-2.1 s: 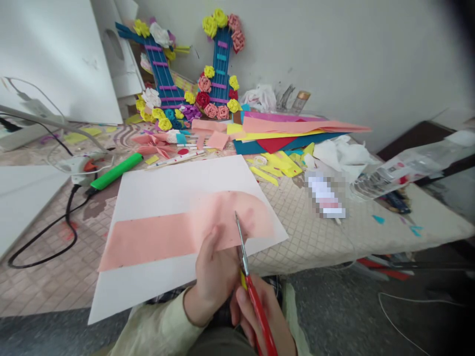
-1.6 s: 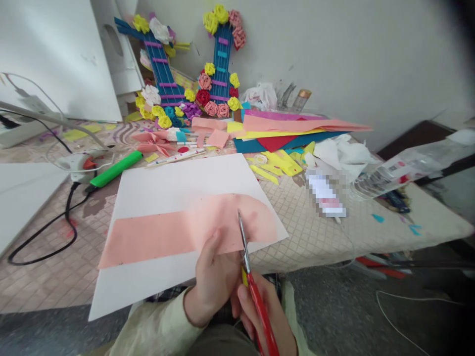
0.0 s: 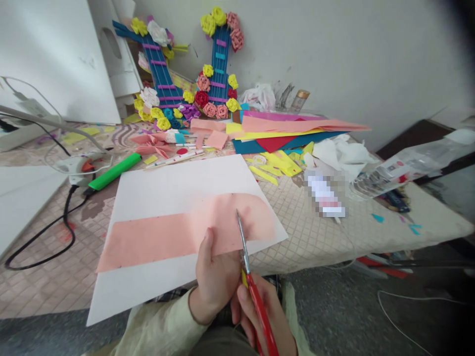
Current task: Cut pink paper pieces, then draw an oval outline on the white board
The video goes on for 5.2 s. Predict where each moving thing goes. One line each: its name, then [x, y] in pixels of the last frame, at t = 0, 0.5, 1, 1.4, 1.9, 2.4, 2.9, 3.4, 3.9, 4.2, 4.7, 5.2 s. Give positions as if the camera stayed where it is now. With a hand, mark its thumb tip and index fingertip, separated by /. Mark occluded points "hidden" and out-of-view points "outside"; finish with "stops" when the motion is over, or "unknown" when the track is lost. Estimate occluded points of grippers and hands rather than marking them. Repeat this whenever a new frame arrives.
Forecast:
left hand: [213, 223]/[238, 205] [212, 225]/[240, 206] [216, 231]/[247, 217] [221, 235]/[247, 220] [220, 237]/[245, 221] [229, 237]/[251, 223] [227, 234]/[251, 223] [226, 232]/[254, 221] [223, 232]/[250, 220] [223, 232]/[248, 220] [221, 235]/[243, 219] [223, 229]/[248, 220]
right hand: [236, 282]/[237, 308] [236, 282]/[234, 303] [241, 289]/[232, 297] [241, 288]/[237, 304] [243, 286]/[239, 304] [245, 281]/[241, 302] [244, 280]/[241, 298] [243, 278]/[243, 303] [242, 278]/[241, 298] [242, 276]/[245, 301] stops

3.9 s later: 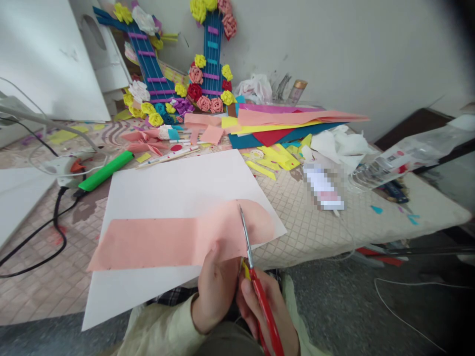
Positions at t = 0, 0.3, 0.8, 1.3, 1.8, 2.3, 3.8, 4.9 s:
long pink paper strip: [186, 241] [186, 241] [186, 241] [186, 241] [187, 242] [188, 242] [187, 241] [166, 241]
left hand: [219, 231]/[247, 217] [219, 231]/[244, 217] [216, 234]/[240, 217] [219, 227]/[244, 218] [221, 233]/[243, 223] [224, 237]/[242, 225] [222, 237]/[243, 231] [215, 224]/[232, 210]

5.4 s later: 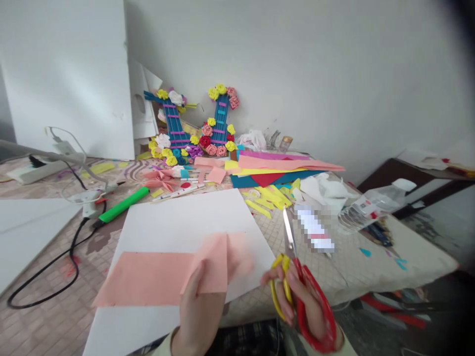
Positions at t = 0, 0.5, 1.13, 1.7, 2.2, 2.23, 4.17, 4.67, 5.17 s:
red and yellow scissors: [295, 272] [260, 225] [259, 216] [272, 186] [261, 222] [256, 233] hidden [235, 309] [234, 306]
long pink paper strip: [167, 279] [163, 281] [163, 278] [160, 275] [163, 276] [165, 275] [199, 235] [199, 241] [199, 245]
small pink paper piece: [240, 256] [237, 255] [240, 240] [256, 196] stops
left hand: [209, 261]/[227, 250] [207, 259]/[224, 242] [204, 254]/[221, 244] [196, 251]/[212, 240] [204, 255]/[218, 240] [206, 255]/[221, 241] [194, 235]/[211, 216] [198, 240]/[223, 229] [200, 241]/[215, 224]
right hand: [282, 269]/[274, 288] [240, 234]/[252, 235] [244, 222]/[252, 222] [269, 186]/[271, 185] [239, 238]/[249, 235] [239, 238]/[249, 235] unknown

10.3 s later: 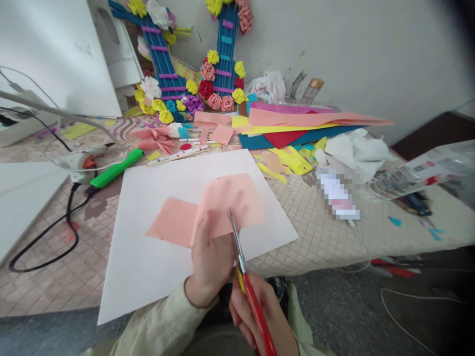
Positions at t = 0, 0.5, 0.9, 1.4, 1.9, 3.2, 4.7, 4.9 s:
long pink paper strip: [203, 214] [203, 213] [203, 214] [207, 218] [207, 221] stops
left hand: [208, 209]/[230, 194] [208, 210]/[226, 203] [207, 210]/[227, 197] [213, 214]/[247, 201] [219, 217]/[249, 202] [209, 227]/[232, 202] [209, 222]/[238, 199] [211, 220]/[237, 197]

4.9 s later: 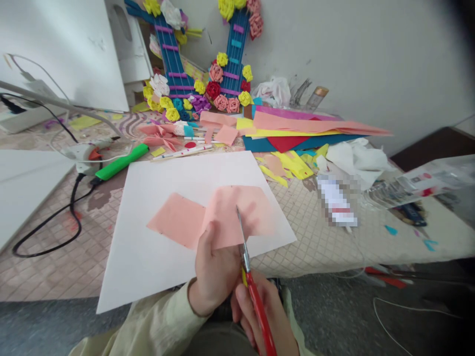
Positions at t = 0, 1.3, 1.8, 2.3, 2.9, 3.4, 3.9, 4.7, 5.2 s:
red and yellow scissors: [248, 272] [256, 274] [257, 274] [256, 272] [255, 270] stops
long pink paper strip: [210, 220] [216, 226] stops
left hand: [214, 216]/[241, 196] [228, 226]/[265, 216] unknown
right hand: [236, 280]/[237, 306] [246, 290]/[242, 306] [246, 288]/[244, 310] [247, 280]/[244, 307] [245, 278]/[246, 311] [245, 277]/[247, 305] [249, 278]/[247, 312] [248, 275]/[248, 307] [249, 276]/[247, 302]

